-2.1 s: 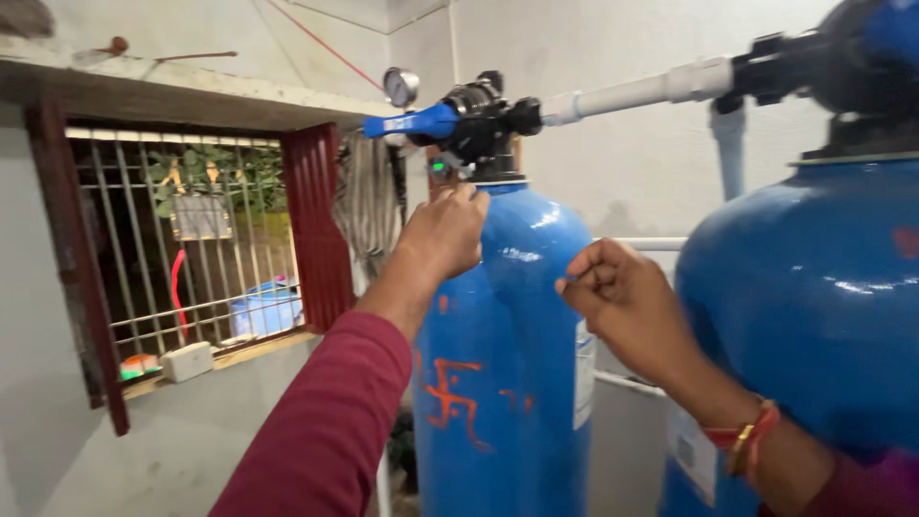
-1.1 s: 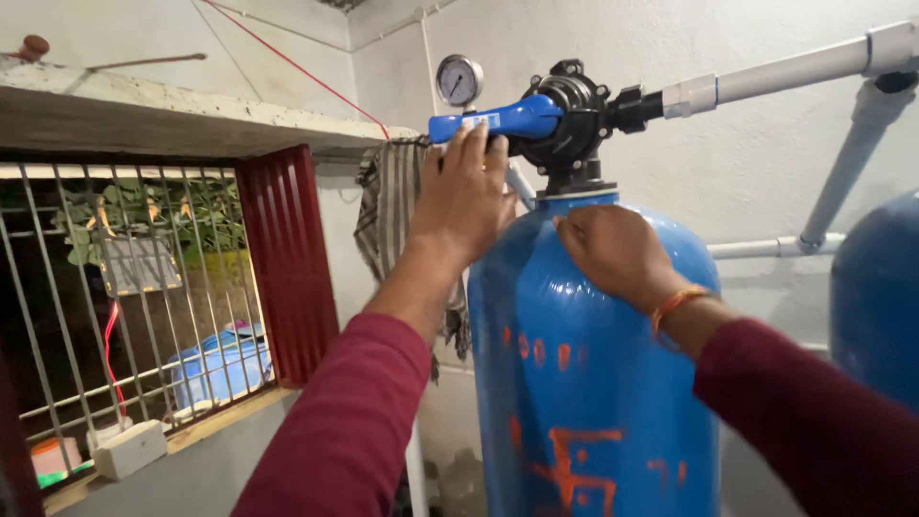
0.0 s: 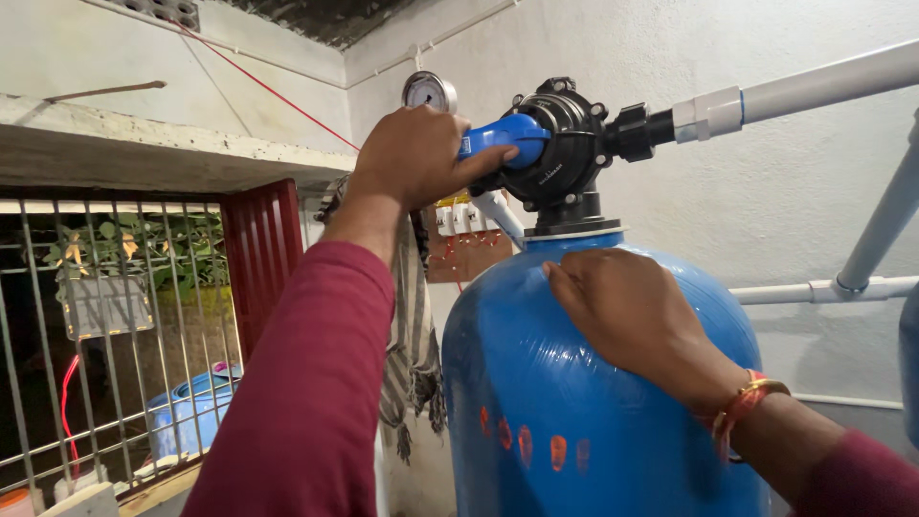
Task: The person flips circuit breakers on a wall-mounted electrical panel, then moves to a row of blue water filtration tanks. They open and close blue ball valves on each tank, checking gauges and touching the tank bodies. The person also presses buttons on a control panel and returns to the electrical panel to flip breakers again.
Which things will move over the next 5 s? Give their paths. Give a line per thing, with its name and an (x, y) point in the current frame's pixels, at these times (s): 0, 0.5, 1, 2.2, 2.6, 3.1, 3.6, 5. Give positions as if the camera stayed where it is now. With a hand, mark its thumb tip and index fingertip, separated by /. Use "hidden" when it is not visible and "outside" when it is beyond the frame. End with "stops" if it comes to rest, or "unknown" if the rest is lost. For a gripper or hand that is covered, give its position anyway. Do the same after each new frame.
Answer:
left hand: (510, 159)/(445, 157) (507, 172)/(450, 131) (509, 173)/(450, 139) (509, 165)/(456, 126) (511, 170)/(454, 137) (499, 174)/(453, 122) (482, 96)/(448, 137) (474, 119)/(410, 127)

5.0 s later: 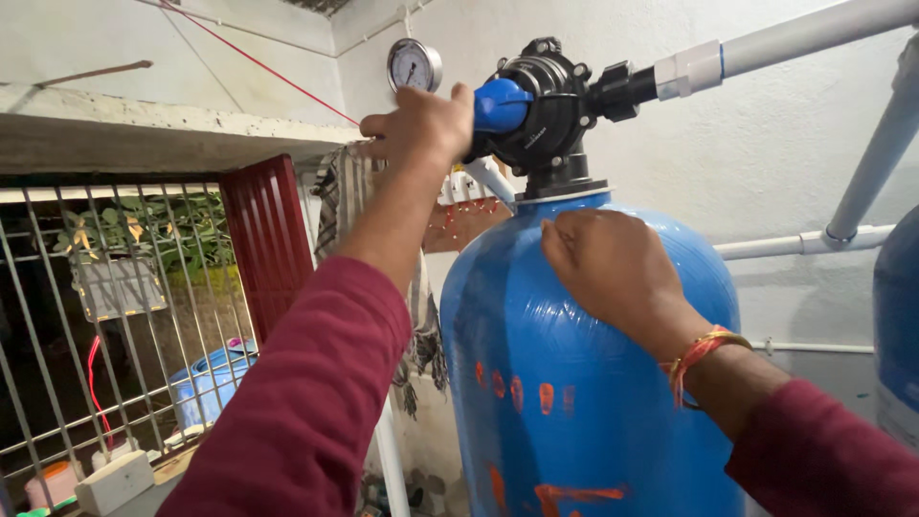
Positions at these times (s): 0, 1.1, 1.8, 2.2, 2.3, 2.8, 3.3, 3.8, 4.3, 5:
blue valve lever handle: (459, 112) (454, 104) (449, 97) (451, 101) (450, 101) (454, 103) (455, 100) (462, 102) (462, 103) (461, 89)
left hand: (462, 84)/(399, 95) (453, 126)/(452, 102) (451, 120)/(449, 83) (464, 121)/(456, 82) (469, 127)/(455, 84) (522, 71)/(447, 70) (510, 57)/(456, 78) (470, 54)/(353, 63) (461, 72)/(383, 96) (481, 38)/(377, 36)
right hand: (547, 227)/(566, 253) (548, 245)/(569, 266) (546, 247)/(579, 272) (547, 239)/(572, 260) (547, 238)/(572, 259) (551, 237)/(572, 261) (552, 239)/(577, 262) (560, 238)/(585, 263) (557, 237)/(579, 262) (555, 243)/(578, 269)

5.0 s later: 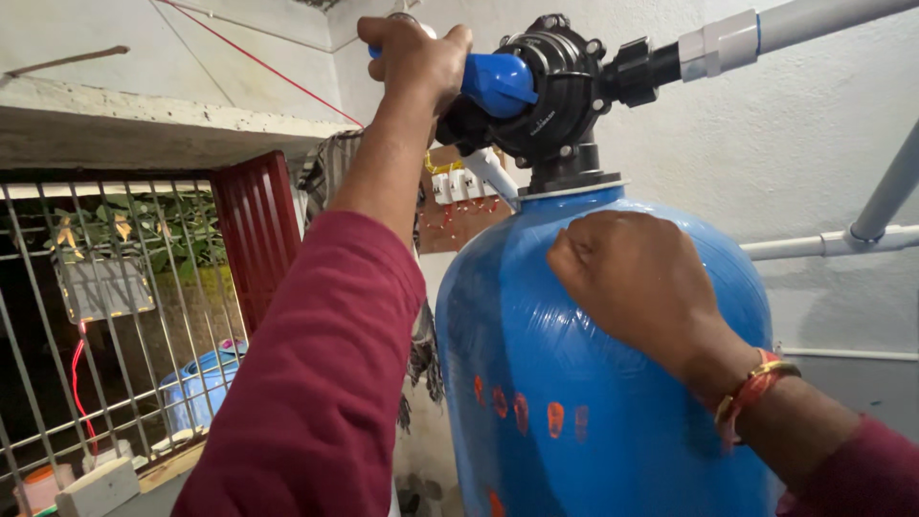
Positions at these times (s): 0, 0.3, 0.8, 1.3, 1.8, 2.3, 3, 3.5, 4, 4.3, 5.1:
blue valve lever handle: (457, 72) (451, 77) (453, 82) (457, 92) (454, 96) (455, 97) (484, 109) (487, 109) (482, 116) (478, 120) (503, 122)
left hand: (479, 13)/(363, 11) (460, 11)/outside (490, 92)/(444, 58) (494, 105)/(440, 84) (485, 113)/(437, 90) (485, 114)/(430, 75) (506, 114)/(460, 147) (506, 119)/(458, 140) (503, 138)/(478, 165) (503, 140)/(484, 172) (535, 123)/(533, 164)
right hand: (561, 242)/(586, 271) (562, 240)/(593, 270) (557, 242)/(594, 272) (559, 240)/(586, 262) (553, 246)/(568, 259) (553, 248)/(574, 266) (556, 245)/(582, 271) (558, 245)/(581, 264) (552, 249)/(568, 262) (543, 249)/(576, 275) (545, 251)/(564, 269)

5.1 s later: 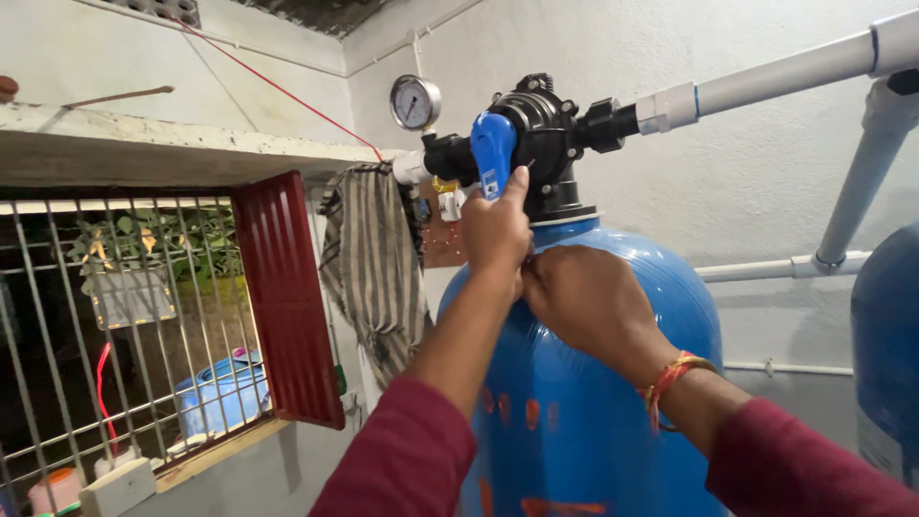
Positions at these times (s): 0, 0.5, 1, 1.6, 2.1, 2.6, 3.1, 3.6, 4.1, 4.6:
blue valve lever handle: (492, 167) (493, 166) (497, 169) (498, 172) (500, 170) (504, 166) (504, 155) (509, 161) (511, 163) (518, 175)
left hand: (519, 169)/(518, 201) (523, 168)/(523, 203) (526, 162)/(526, 194) (525, 175)/(503, 181) (528, 176)/(501, 172) (533, 160)/(505, 171) (546, 200)/(511, 157) (534, 189)/(471, 141) (554, 189)/(495, 161) (563, 231)/(547, 246)
right hand: (524, 276)/(542, 291) (521, 278)/(547, 291) (525, 272)/(549, 295) (532, 278)/(550, 299) (561, 229)/(564, 268) (581, 223)/(578, 275) (575, 237)/(569, 249) (747, 328)/(746, 307) outside outside

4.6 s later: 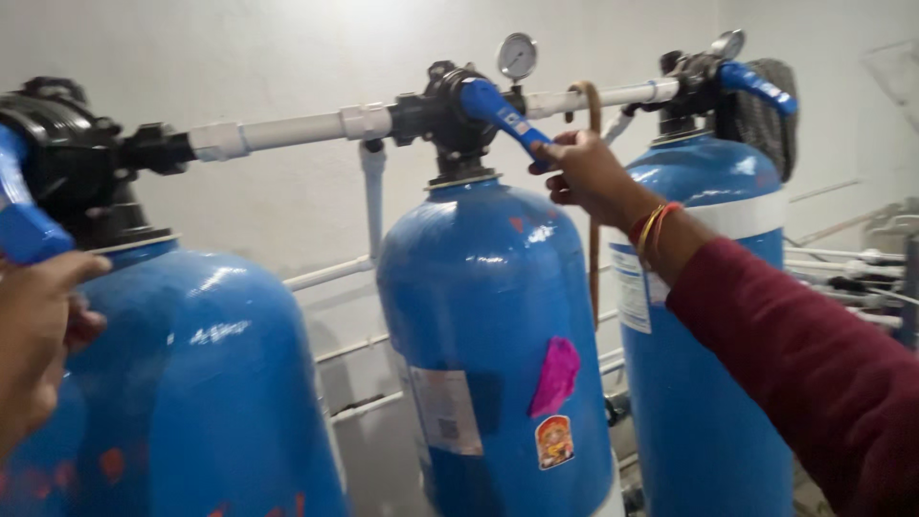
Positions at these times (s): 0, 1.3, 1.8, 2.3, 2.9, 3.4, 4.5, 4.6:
blue valve lever handle: (11, 194) hidden hidden hidden outside stops
left hand: (107, 257)/(87, 276) (484, 151)/(484, 170) (440, 176)/(447, 195) (437, 183)/(442, 209) (550, 317)/(536, 329) outside outside outside
right hand: (526, 138)/(540, 146) (784, 126)/(778, 143) (789, 69)/(807, 73) (797, 82)/(783, 91) (665, 224)/(658, 231) (553, 490)/(535, 486) outside outside

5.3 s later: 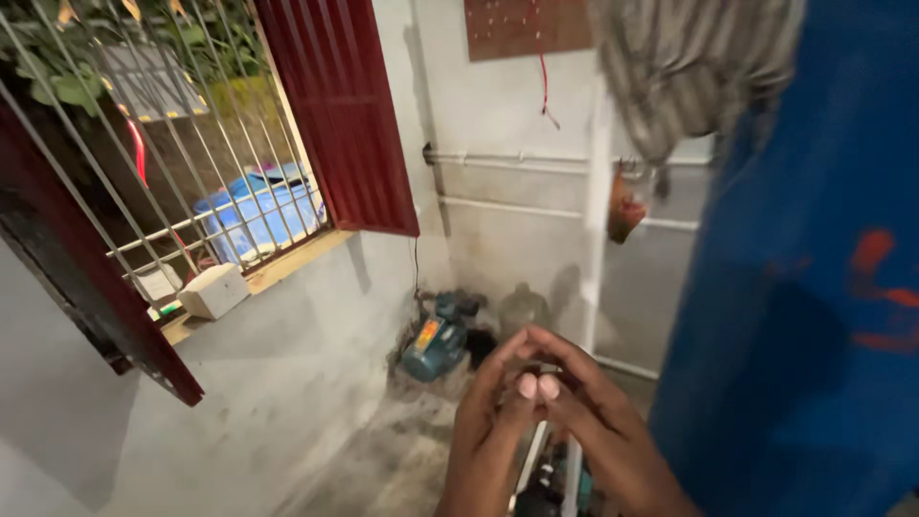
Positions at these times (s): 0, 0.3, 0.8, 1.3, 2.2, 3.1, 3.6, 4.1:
left hand: (529, 382)/(528, 335) (409, 368)/(426, 330) (434, 320)/(446, 292) (421, 244)/(433, 225) (387, 186)/(378, 170) (477, 165)/(488, 159) (498, 134)/(502, 128) (508, 102)/(511, 89)
right hand: (547, 384)/(534, 338) (427, 371)/(431, 334) (460, 328)/(468, 303) (444, 254)/(449, 238) (416, 220)/(436, 210) (492, 192)/(499, 186) (501, 173)/(513, 161) unknown

